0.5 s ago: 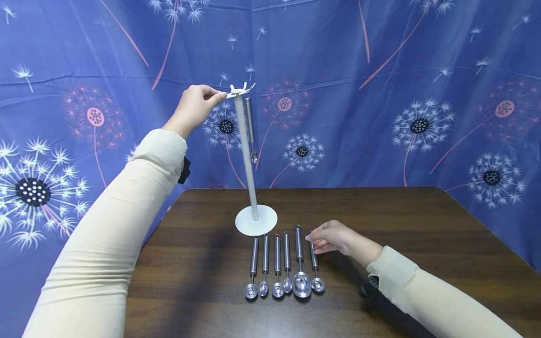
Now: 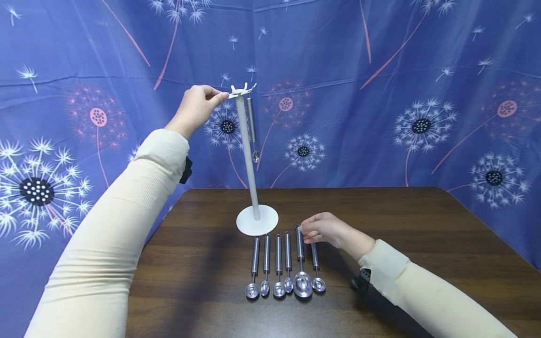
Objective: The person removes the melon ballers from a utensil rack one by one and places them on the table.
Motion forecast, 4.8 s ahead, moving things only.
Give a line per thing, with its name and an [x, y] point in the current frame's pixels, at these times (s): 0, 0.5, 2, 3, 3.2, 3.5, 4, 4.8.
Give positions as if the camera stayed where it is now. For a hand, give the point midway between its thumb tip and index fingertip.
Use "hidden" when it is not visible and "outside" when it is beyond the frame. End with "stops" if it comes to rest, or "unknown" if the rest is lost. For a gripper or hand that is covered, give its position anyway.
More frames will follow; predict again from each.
small steel melon baller: [253, 130] [253, 130] [253, 130] [255, 130] [257, 125] [263, 127] [280, 139] [305, 168]
right hand: [305, 229] [299, 211] [270, 140] [258, 122] [260, 119] [267, 122] [286, 135] [311, 163]

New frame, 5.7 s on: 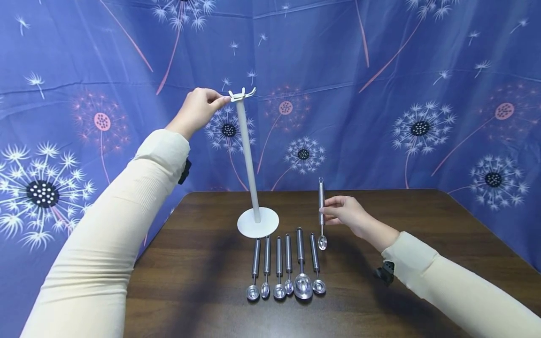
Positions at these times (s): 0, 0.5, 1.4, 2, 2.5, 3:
small steel melon baller: [321, 213] [329, 236] [328, 262] stops
right hand: [327, 209] [334, 230] [333, 258] stops

